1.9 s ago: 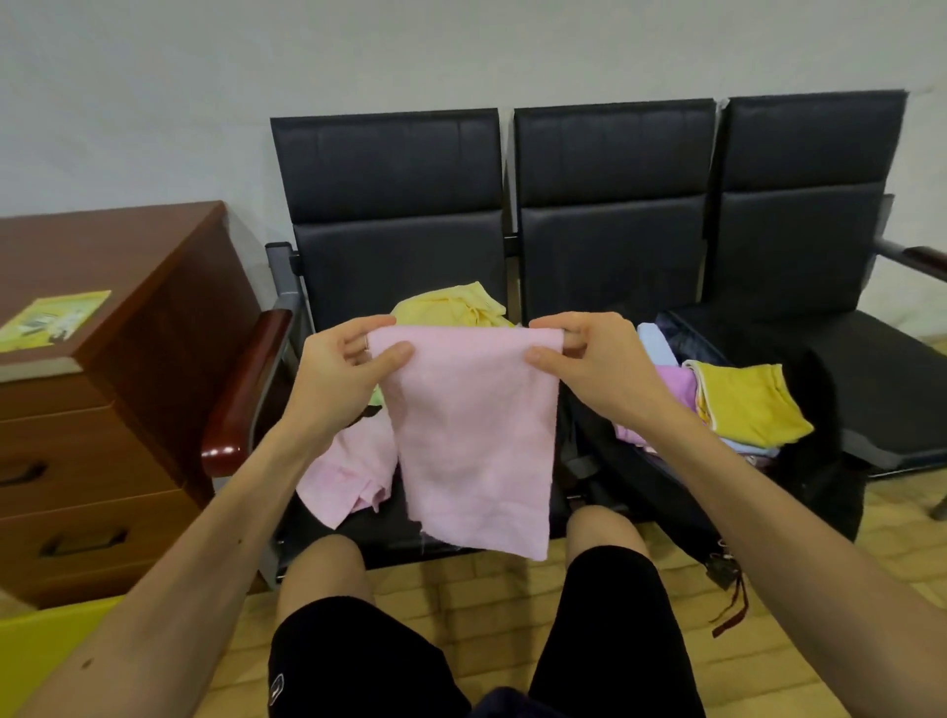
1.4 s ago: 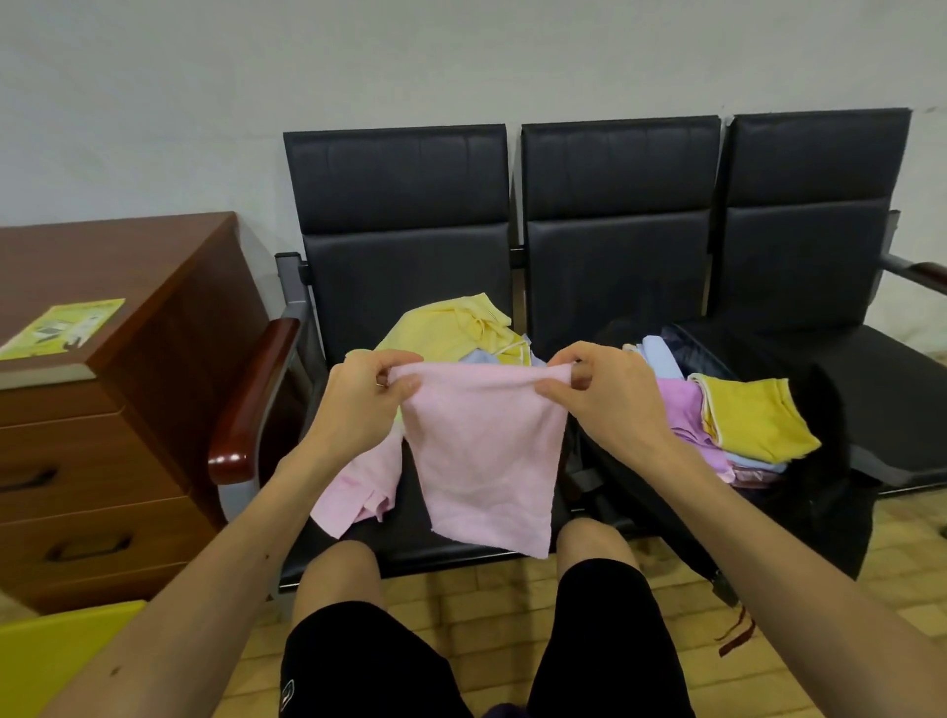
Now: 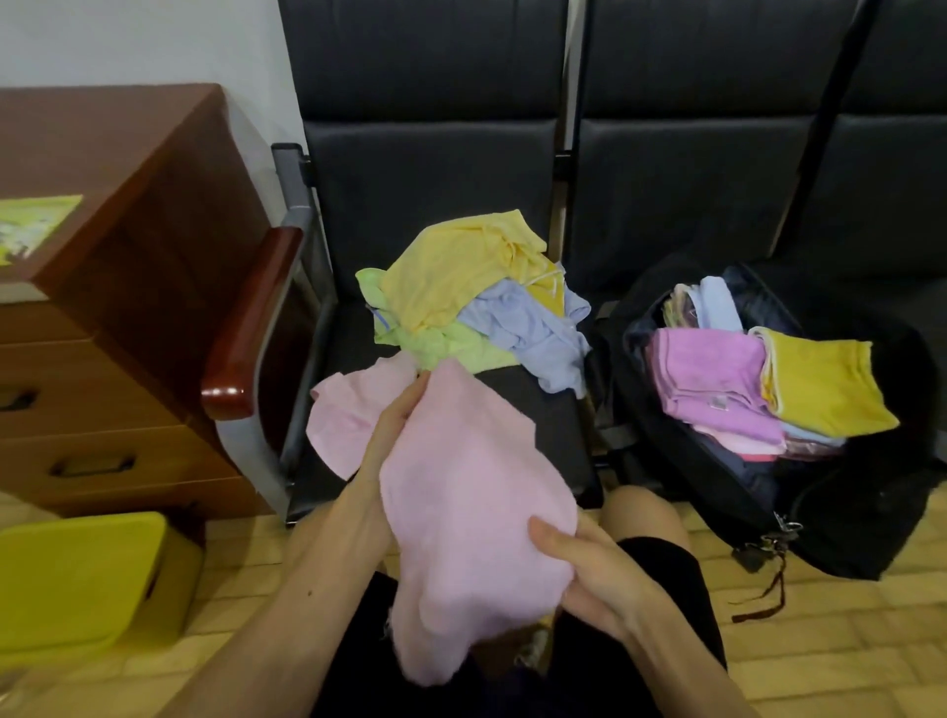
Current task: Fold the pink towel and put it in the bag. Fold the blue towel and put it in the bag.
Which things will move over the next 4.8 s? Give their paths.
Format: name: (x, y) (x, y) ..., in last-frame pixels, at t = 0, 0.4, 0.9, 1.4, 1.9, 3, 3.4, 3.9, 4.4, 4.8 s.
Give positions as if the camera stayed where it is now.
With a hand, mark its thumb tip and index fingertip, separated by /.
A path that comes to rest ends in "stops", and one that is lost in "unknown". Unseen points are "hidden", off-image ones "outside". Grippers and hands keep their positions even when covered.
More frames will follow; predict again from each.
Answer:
pink towel: hidden (512, 542) (531, 504) (529, 454) (515, 416) (582, 416) (602, 432) (728, 357) (704, 382) (709, 378)

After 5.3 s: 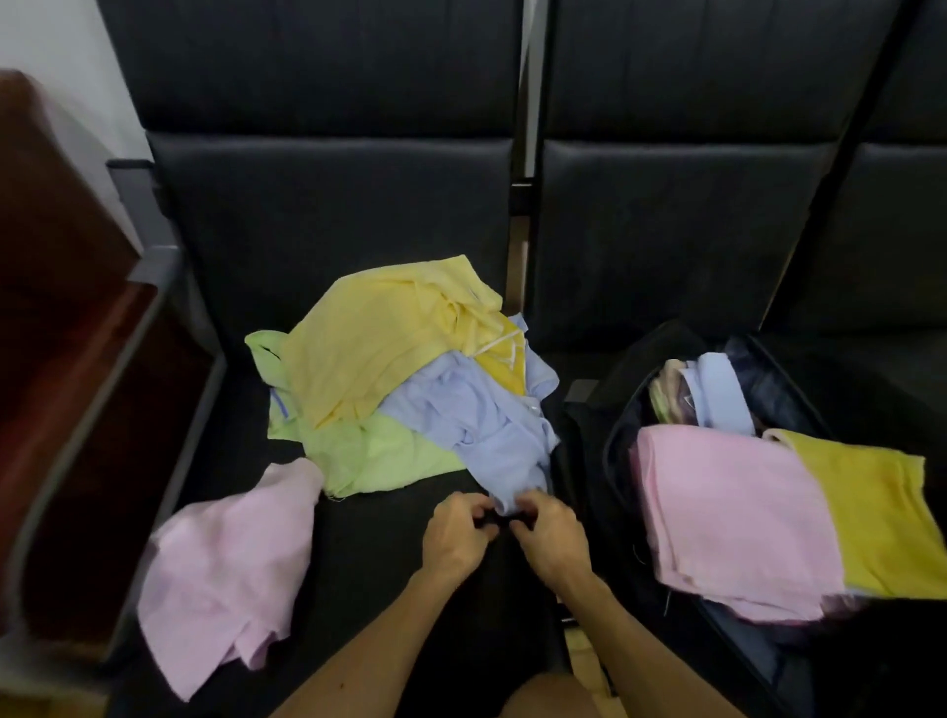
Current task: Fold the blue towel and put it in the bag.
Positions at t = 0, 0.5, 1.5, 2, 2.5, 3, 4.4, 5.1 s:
light blue towel: (476, 420) (472, 429) (338, 480) outside hidden hidden hidden hidden
left hand: (495, 525)/(502, 505) (494, 522)/(493, 527) unknown
right hand: (512, 523)/(512, 507) (492, 519)/(494, 531) outside/(537, 717) unknown

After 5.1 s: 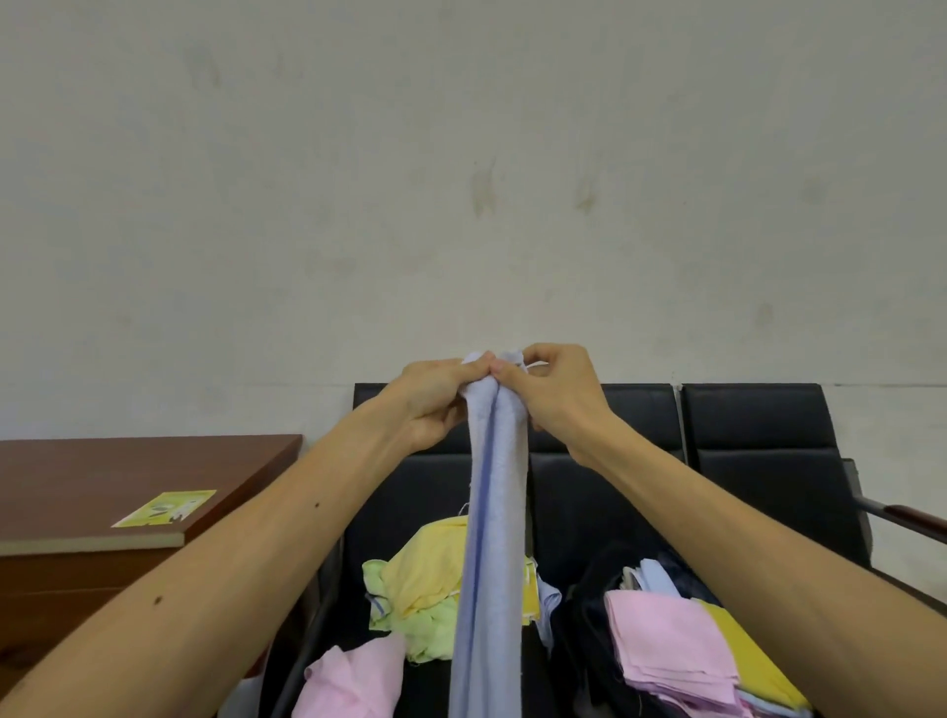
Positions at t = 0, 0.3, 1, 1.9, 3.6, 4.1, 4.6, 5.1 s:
light blue towel: (491, 548) (495, 543) (495, 527) (517, 539) (511, 682) (487, 701) (481, 710) (494, 659)
left hand: (490, 357)/(499, 371) (497, 345)/(500, 373) (483, 374)/(489, 388) (447, 350)/(453, 364) (431, 619)/(484, 686) (460, 618)/(466, 633) (448, 663)/(438, 661) (454, 602)/(462, 600)
right hand: (491, 351)/(502, 372) (499, 361)/(486, 393) (517, 444)/(537, 397) (544, 373)/(576, 369) (575, 538)/(542, 546) (545, 603)/(496, 623) (512, 651)/(504, 653) (539, 572)/(530, 585)

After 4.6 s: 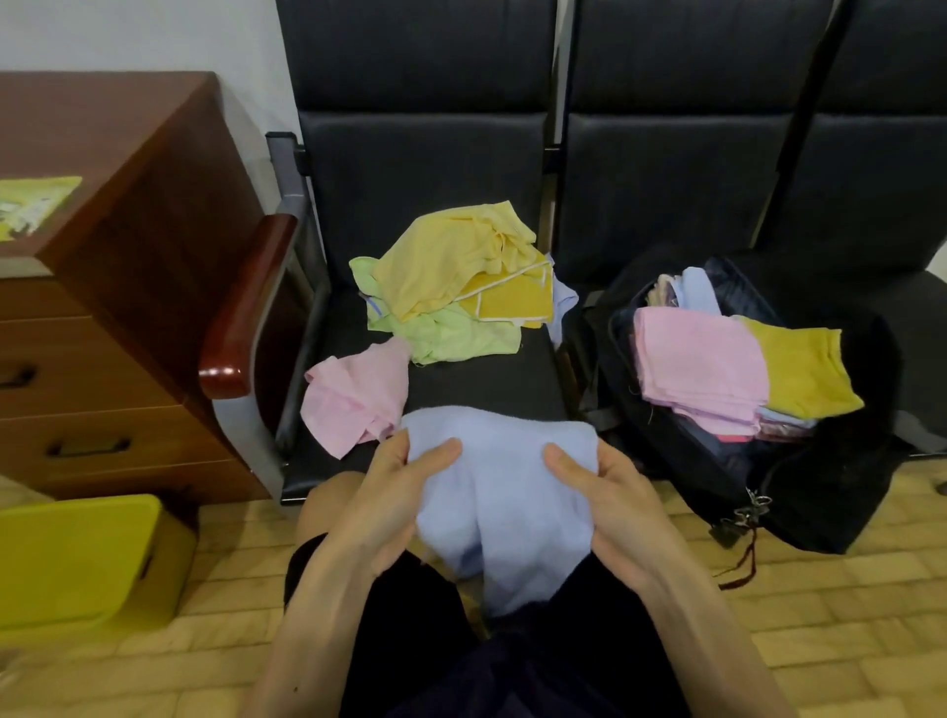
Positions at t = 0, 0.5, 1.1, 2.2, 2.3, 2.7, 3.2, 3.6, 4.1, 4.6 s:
light blue towel: (503, 496) (521, 447) (491, 346) (513, 361) (511, 364) (516, 402) (528, 391) (519, 394) (513, 364) (475, 402)
left hand: (460, 444)/(446, 428) (468, 385)/(478, 375) (418, 204)/(376, 175) (455, 244)/(439, 233) (454, 245)/(438, 239) (480, 264)/(462, 275) (492, 285)/(496, 290) (509, 280)/(512, 284) (498, 224)/(510, 245) (399, 232)/(443, 257)
right hand: (549, 447)/(534, 437) (593, 339)/(576, 352) (561, 242)/(580, 188) (618, 235)/(614, 243) (618, 245)/(621, 259) (633, 281)/(603, 298) (606, 296)/(576, 300) (589, 293)/(565, 299) (564, 306)/(540, 308) (529, 385)/(503, 372)

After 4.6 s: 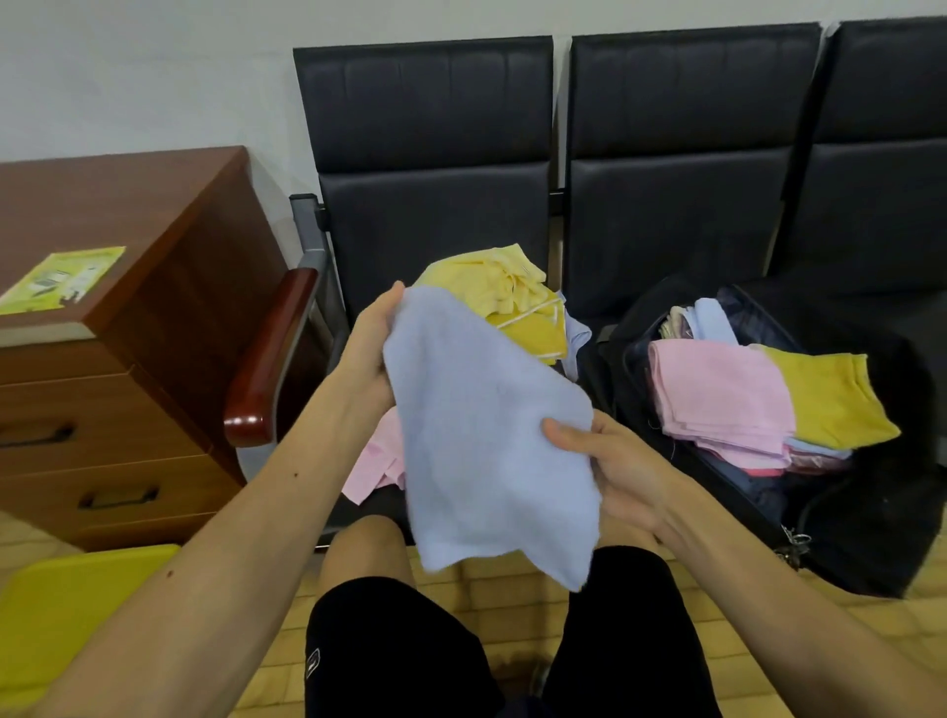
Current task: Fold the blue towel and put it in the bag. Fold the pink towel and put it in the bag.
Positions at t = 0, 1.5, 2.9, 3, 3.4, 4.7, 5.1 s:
light blue towel: (488, 444) (523, 401) (721, 460) (729, 430) (711, 393) (725, 389) (725, 389)
pink towel: (377, 459) (377, 459) (377, 459) (377, 459) (377, 459) (377, 459) (376, 434)
left hand: (410, 283)/(452, 303) (490, 351)/(473, 303) (704, 405)/(699, 405) (707, 388)/(705, 380) (694, 360)/(674, 362) (376, 492)/(369, 481) (354, 471)/(356, 473)
right hand: (541, 426)/(515, 414) (592, 351)/(604, 320) (761, 425)/(750, 426) (785, 395)/(777, 393) (750, 362)/(751, 358) (389, 476)/(395, 477) (397, 479)/(397, 478)

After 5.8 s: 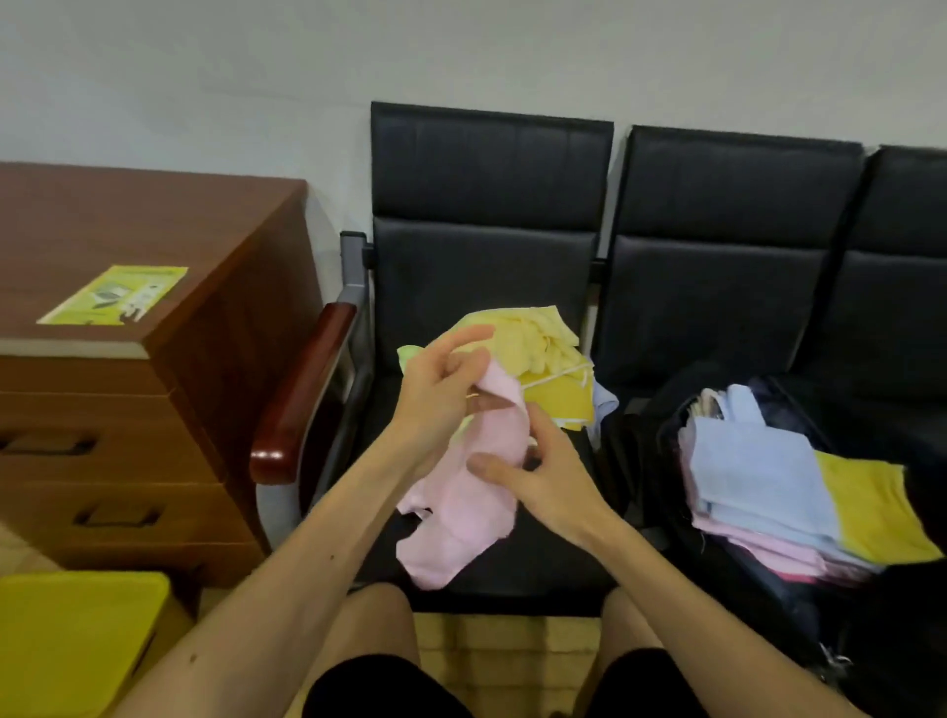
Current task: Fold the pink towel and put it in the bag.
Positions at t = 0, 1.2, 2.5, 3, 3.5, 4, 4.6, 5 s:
pink towel: (471, 481) (560, 447) outside outside (573, 36) (569, 2) outside outside
left hand: (480, 355)/(496, 336) (479, 292)/(475, 314) outside outside outside outside outside outside
right hand: (471, 457)/(485, 416) (641, 389)/(674, 410) outside outside outside outside/(612, 33) outside outside

